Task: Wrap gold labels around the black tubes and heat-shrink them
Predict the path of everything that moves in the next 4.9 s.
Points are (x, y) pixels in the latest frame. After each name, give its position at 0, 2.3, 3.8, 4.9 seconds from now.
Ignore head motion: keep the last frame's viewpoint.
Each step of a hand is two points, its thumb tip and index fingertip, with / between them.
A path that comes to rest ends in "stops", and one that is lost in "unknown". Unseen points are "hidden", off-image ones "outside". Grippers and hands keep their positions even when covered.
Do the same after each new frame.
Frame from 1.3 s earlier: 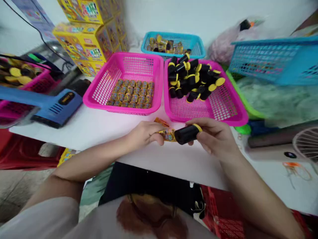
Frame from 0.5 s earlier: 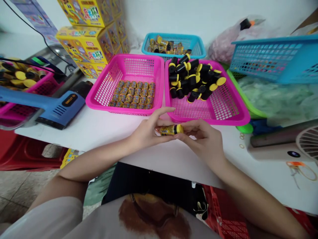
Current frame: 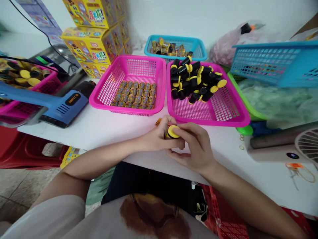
black tube with yellow cap: (172, 133) hidden (157, 81) (157, 81)
black tube with yellow cap: hidden (185, 98) (208, 122) (175, 130)
gold label sleeve: (168, 135) hidden (157, 82) (157, 82)
gold label sleeve: hidden (163, 128) (176, 130) (169, 132)
left hand: (185, 144)/(174, 128) (162, 76)/(163, 78) (180, 129)/(179, 129) (183, 137)/(177, 106)
right hand: (171, 143)/(174, 128) (186, 104)/(182, 97) (208, 125)/(218, 115) (178, 135)/(183, 129)

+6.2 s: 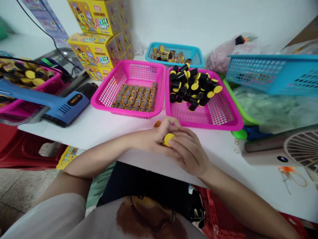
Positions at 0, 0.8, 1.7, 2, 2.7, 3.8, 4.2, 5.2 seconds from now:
black tube with yellow cap: (167, 140) hidden (150, 85) stops
black tube with yellow cap: hidden (195, 102) (206, 115) (208, 120) (192, 126) (176, 126) (170, 134) (170, 134)
gold label sleeve: (164, 141) hidden (150, 85) stops
gold label sleeve: hidden (160, 131) (163, 131) (179, 128) (176, 130) (169, 129) (167, 136) (167, 136)
left hand: (177, 155)/(178, 133) (158, 84)/(153, 84) (159, 133)/(170, 134) (184, 129)/(182, 126) (181, 137)/(185, 128) (184, 136)/(171, 98) (181, 146)/(180, 117) (181, 144)/(178, 120)
right hand: (170, 153)/(164, 148) (188, 105)/(186, 100) (200, 116)/(209, 109) (209, 121)/(216, 120) (193, 128)/(204, 133) (174, 136)/(177, 121) (167, 146)/(167, 135) (172, 146)/(172, 129)

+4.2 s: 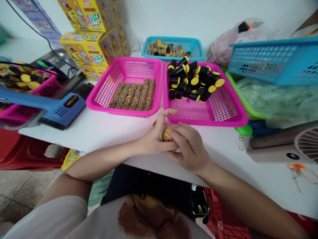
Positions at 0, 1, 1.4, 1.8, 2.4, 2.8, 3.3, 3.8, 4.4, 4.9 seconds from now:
black tube with yellow cap: (167, 134) (167, 134) (167, 129) (152, 85) (147, 83) (144, 82) (141, 81) stops
black tube with yellow cap: hidden hidden hidden hidden hidden (180, 94) (204, 111) (207, 115) (195, 128) (183, 126)
gold label sleeve: (165, 135) (165, 136) (165, 133) hidden hidden hidden (141, 82) stops
gold label sleeve: hidden hidden hidden (160, 127) (160, 127) (160, 127) (161, 126) (174, 125) (177, 135) (170, 128)
left hand: (180, 146)/(179, 114) (180, 144)/(175, 118) (177, 139)/(174, 116) (161, 91)/(159, 81) (147, 80)/(147, 79) (158, 102)/(162, 100) (151, 138)/(166, 134) (182, 129)/(181, 109) (178, 140)/(179, 105) (181, 140)/(171, 97)
right hand: (165, 146)/(164, 135) (170, 146)/(168, 129) (170, 140)/(167, 126) (155, 101)/(151, 84) (163, 94)/(167, 99) (176, 100)/(177, 94) (198, 116)/(203, 105) (206, 117)/(212, 108) (200, 130)/(205, 130) (184, 132)/(194, 131)

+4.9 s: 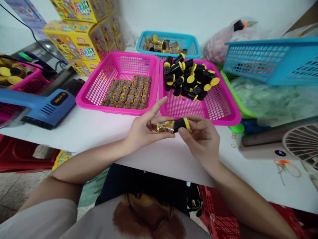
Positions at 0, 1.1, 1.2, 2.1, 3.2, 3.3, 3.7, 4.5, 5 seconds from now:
black tube with yellow cap: (179, 125) (169, 135) (167, 131) (164, 137) hidden hidden (129, 77) stops
black tube with yellow cap: hidden hidden hidden hidden (178, 98) (182, 95) (197, 105) (204, 112) (178, 127)
gold label sleeve: (165, 127) (165, 136) (164, 132) (161, 139) hidden hidden (129, 78) stops
gold label sleeve: hidden hidden hidden hidden (156, 126) (156, 126) (159, 124) (168, 127) (168, 130)
left hand: (176, 140)/(167, 96) (170, 140)/(184, 117) (172, 139)/(178, 107) (178, 152)/(173, 125) (139, 76)/(134, 77) unknown
right hand: (179, 131)/(189, 131) (170, 137)/(171, 130) (170, 135)/(171, 124) (163, 150)/(162, 146) (174, 104)/(173, 100) (175, 101)/(178, 94) (192, 107)/(204, 102) (203, 116)/(209, 98) (183, 127)/(180, 118)

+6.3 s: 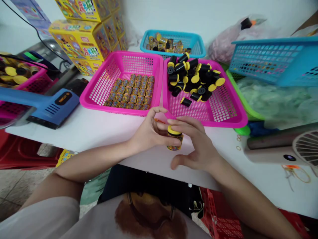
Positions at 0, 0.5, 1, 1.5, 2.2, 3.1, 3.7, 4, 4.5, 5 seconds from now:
black tube with yellow cap: (174, 137) (168, 136) (167, 132) (126, 64) (126, 76) stops
black tube with yellow cap: (186, 102) (186, 102) (186, 102) (185, 103) (210, 103) (195, 113) (203, 112) (201, 115) (182, 122) (172, 128)
gold label sleeve: (174, 141) (165, 138) (164, 135) (126, 66) (126, 77) stops
gold label sleeve: hidden hidden hidden (159, 128) (159, 128) (157, 148) (173, 120) (174, 123) (169, 124) (164, 129)
left hand: (181, 145)/(166, 116) (183, 148)/(173, 127) (177, 141)/(172, 124) (136, 71)/(128, 65) (156, 109)/(160, 105) (158, 159)/(162, 157) (173, 119)/(180, 105) (169, 125)/(171, 96) (174, 128)/(162, 85) (175, 138)/(168, 95)
right hand: (167, 158)/(170, 129) (168, 147)/(166, 134) (168, 142)/(164, 138) (185, 106)/(181, 104) (201, 110)/(217, 97) (189, 119)/(196, 104) (199, 118)/(201, 101) (204, 116)/(197, 105) (180, 131)/(183, 114) (175, 135)/(179, 120)

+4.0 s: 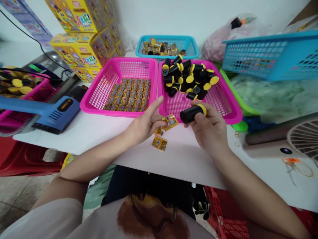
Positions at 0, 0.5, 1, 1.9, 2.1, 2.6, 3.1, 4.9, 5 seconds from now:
black tube with yellow cap: (193, 114) (175, 121) (165, 127) (154, 138) (155, 139) (157, 137) (156, 139) hidden (115, 80)
gold label sleeve: (169, 122) (164, 123) (159, 128) hidden hidden (155, 138) (155, 141) hidden (115, 81)
left hand: (164, 124)/(164, 96) (169, 127)/(154, 87) (170, 136)/(160, 96) (170, 150)/(170, 110) (171, 152)/(168, 109) (174, 148)/(171, 111) (173, 156)/(173, 114) (150, 92)/(155, 87) (162, 144)/(168, 137)
right hand: (196, 114)/(190, 104) (174, 130)/(177, 113) (170, 133)/(172, 119) (159, 148)/(155, 139) (160, 148)/(155, 143) (160, 145)/(158, 137) (161, 149)/(154, 147) (192, 104)/(198, 87) (195, 108)/(200, 93)

